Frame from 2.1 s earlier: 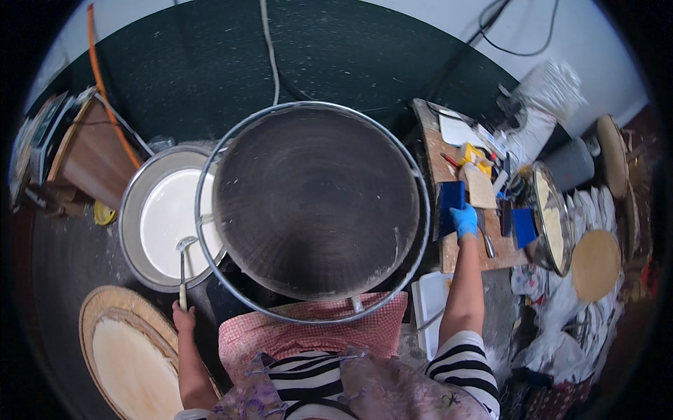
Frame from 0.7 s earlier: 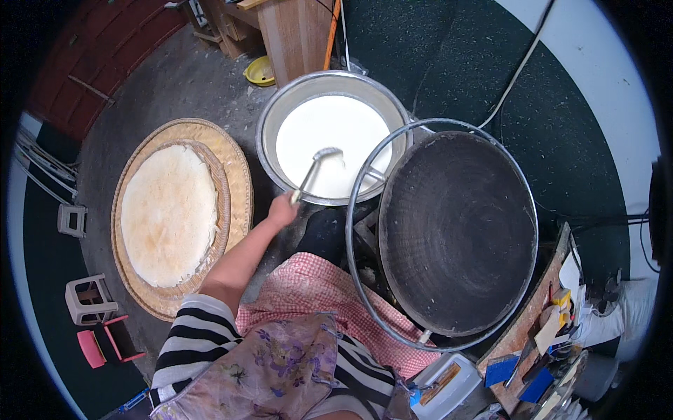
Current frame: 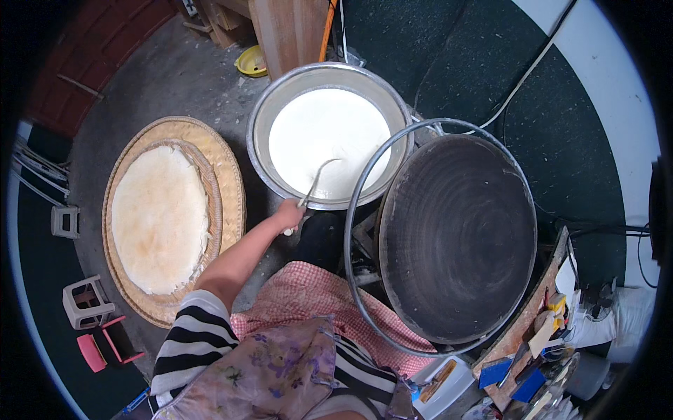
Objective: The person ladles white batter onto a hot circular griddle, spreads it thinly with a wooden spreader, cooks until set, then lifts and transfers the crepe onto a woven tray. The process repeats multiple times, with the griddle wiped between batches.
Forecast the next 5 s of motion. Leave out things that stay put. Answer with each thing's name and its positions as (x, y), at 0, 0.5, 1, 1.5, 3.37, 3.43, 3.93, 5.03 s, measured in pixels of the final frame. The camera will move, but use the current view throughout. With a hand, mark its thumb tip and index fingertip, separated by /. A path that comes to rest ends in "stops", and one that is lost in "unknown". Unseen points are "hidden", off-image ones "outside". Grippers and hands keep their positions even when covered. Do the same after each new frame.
metal ladle with cream handle: (313, 185) (325, 185) (319, 182) (300, 170) (414, 193) (413, 189) (329, 168) (298, 186)
wooden T-shaped spreader: (433, 383) (432, 381) (430, 390) (451, 417) (478, 183) (474, 178) (441, 225) (432, 281)
left hand: (304, 205)/(303, 208) (314, 195)/(314, 202) (298, 195)/(310, 200) (276, 178)/(288, 185) (371, 234)/(374, 212) (372, 235)/(376, 218) (296, 209)/(305, 203) (358, 266)/(354, 267)
right hand: (446, 368)/(445, 367) (448, 371)/(448, 370) (444, 377)/(444, 376) (426, 396)/(425, 393) (464, 207)/(478, 191) (457, 204)/(470, 186) (433, 269)/(444, 239) (427, 321)/(439, 294)

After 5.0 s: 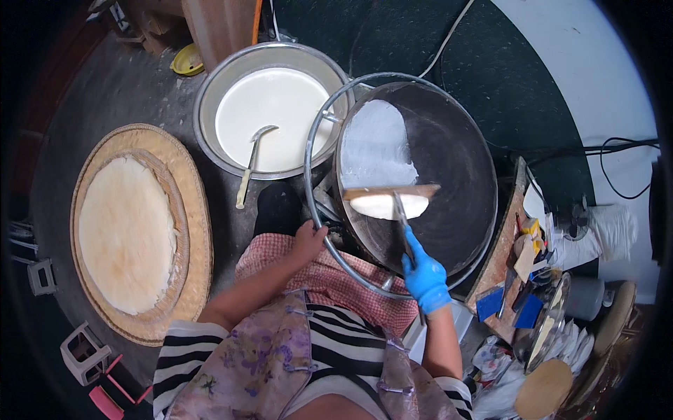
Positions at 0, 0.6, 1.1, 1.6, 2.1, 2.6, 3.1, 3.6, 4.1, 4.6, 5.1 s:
wooden T-shaped spreader: (397, 202) (405, 213) (406, 214) (406, 214) (405, 210) (403, 210) (410, 216) (411, 217) (410, 212) stops
left hand: (325, 226)/(322, 228) (311, 166)/(311, 175) (304, 191)/(298, 183) (316, 204)/(315, 207) (308, 204)/(312, 209) (314, 204)/(313, 211) (314, 212)/(316, 221) (312, 199)/(313, 205) (311, 212)/(315, 217) (310, 191)/(310, 197) (306, 215)/(310, 218)
right hand: (407, 259)/(410, 229) (412, 267)/(417, 237) (411, 268)/(417, 238) (414, 271)/(419, 240) (412, 262)/(417, 232) (412, 265)/(416, 234) (416, 266)/(421, 236) (417, 267)/(423, 236) (415, 263)/(421, 233) stops

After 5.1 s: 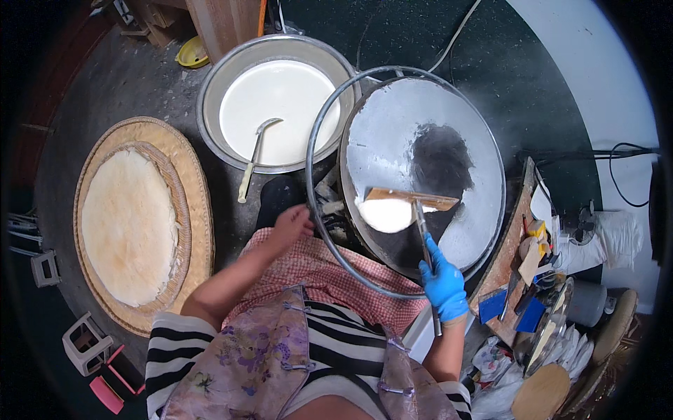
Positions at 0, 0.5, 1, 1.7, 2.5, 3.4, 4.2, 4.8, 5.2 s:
wooden T-shaped spreader: (419, 209) (415, 202) (408, 191) (416, 138) (433, 164) (448, 197) (430, 177) (433, 220) (405, 229)
left hand: (309, 210)/(313, 213) (313, 184)/(312, 191) (315, 206)/(318, 210) (315, 179)/(314, 183) (308, 186)/(313, 192) (328, 248)/(328, 250) (310, 187)/(311, 195) (332, 248)/(332, 250) (334, 247)/(334, 249)
right hand: (420, 261)/(426, 230) (417, 253)/(423, 222) (414, 244)/(417, 213) (429, 191)/(431, 163) (454, 214)/(454, 191) (464, 244)/(464, 223) (457, 224)/(455, 205) (439, 271)/(443, 253) (407, 290)/(417, 269)

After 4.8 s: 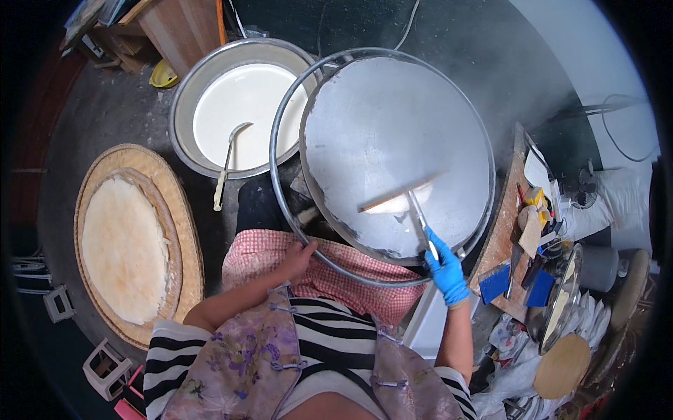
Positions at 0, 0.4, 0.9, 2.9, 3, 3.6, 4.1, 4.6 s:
wooden T-shaped spreader: (413, 201) (382, 215) (393, 180) (292, 188) (287, 192) (295, 182) (283, 193) (330, 210)
large blue scraper: (494, 283) (494, 283) (494, 283) (487, 272) (485, 276) (414, 209) (446, 210) (398, 248)
left hand: (314, 243)/(316, 245) (315, 242)/(317, 244) (304, 224)/(304, 227) (303, 249)/(309, 232) (299, 250)/(306, 234) (283, 219)/(308, 223) (272, 224)/(298, 236) (313, 226)/(327, 252)
right hand: (427, 254)/(430, 234) (392, 279)/(400, 255) (425, 210)/(422, 200) (485, 283)/(478, 284) (483, 287)/(478, 288) (425, 209)/(430, 201) (451, 213)/(454, 211) (413, 245)/(402, 242)

